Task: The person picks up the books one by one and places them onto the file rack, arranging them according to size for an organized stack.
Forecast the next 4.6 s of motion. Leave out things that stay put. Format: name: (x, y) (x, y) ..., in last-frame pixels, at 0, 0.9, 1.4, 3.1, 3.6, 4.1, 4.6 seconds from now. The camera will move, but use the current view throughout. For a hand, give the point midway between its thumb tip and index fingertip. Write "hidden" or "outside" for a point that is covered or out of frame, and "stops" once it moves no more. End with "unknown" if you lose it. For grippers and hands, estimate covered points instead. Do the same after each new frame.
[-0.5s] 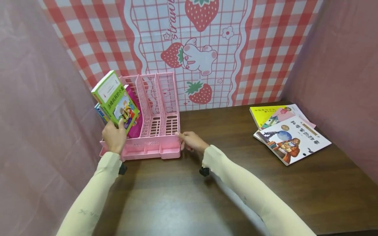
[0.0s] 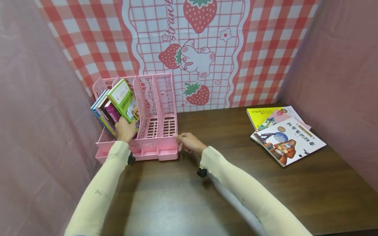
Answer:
white book with scientist on cover: (289, 141) (289, 141) (289, 141) hidden (279, 128) (261, 125) (250, 125)
left hand: (135, 120) (148, 119) (192, 131) (193, 132) stops
right hand: (179, 139) (192, 135) (229, 129) unknown

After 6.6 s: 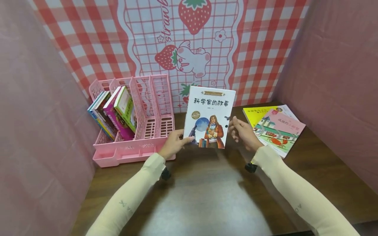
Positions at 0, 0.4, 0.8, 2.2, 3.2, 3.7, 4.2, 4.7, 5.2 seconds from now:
white book with scientist on cover: (209, 117) (190, 104) (168, 96) (127, 97) (140, 111) (137, 104) (140, 108) stops
left hand: (197, 137) (184, 128) (168, 123) (134, 122) (142, 123) (142, 122) (143, 122) (157, 122) (189, 130)
right hand: (233, 122) (221, 131) (199, 142) (176, 141) (176, 141) (175, 141) (176, 141) (189, 135) (212, 128)

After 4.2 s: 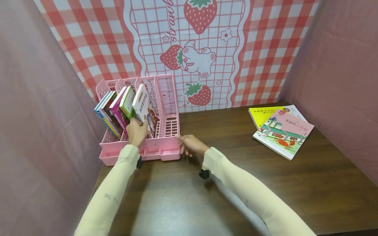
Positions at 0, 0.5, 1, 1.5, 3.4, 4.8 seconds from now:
pink book with crab on cover: (284, 133) (284, 133) (284, 133) (284, 133) (283, 130) (241, 120)
left hand: (148, 122) (162, 122) (194, 130) (194, 132) (194, 132) (198, 134)
right hand: (181, 141) (193, 135) (217, 129) (258, 128) (299, 136) (259, 123)

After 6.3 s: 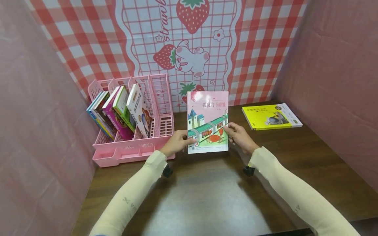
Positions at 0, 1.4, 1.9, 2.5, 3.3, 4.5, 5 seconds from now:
pink book with crab on cover: (208, 122) (146, 93) (135, 93) (118, 94) (129, 100) (138, 108) (139, 110)
left hand: (200, 140) (153, 117) (143, 118) (131, 119) (142, 120) (147, 121) (184, 126)
right hand: (227, 128) (179, 143) (174, 139) (175, 140) (174, 140) (181, 138) (197, 130)

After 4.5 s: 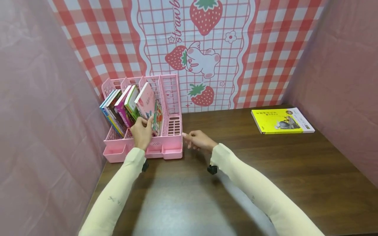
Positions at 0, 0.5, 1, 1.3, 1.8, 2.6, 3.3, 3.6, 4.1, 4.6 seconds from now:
yellow book: (282, 121) (282, 121) (282, 121) (281, 120) (281, 123) (271, 142) (268, 137) (266, 134) (250, 124) (241, 122)
left hand: (156, 120) (193, 127) (196, 130) (195, 131) (196, 131) (195, 131) (195, 130) (195, 130) (196, 131) (200, 132)
right hand: (189, 138) (205, 131) (250, 124) (281, 126) (273, 135) (293, 143) unknown

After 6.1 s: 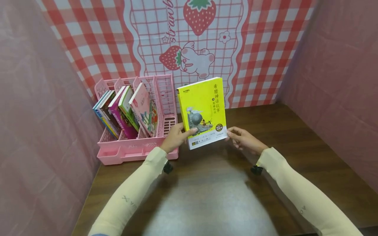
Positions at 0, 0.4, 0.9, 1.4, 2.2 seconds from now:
yellow book: (203, 113) (189, 101) (166, 94) (149, 94) (155, 99)
left hand: (200, 128) (188, 120) (171, 115) (156, 115) (162, 116)
right hand: (229, 134) (219, 139) (202, 142) (185, 138) (180, 139)

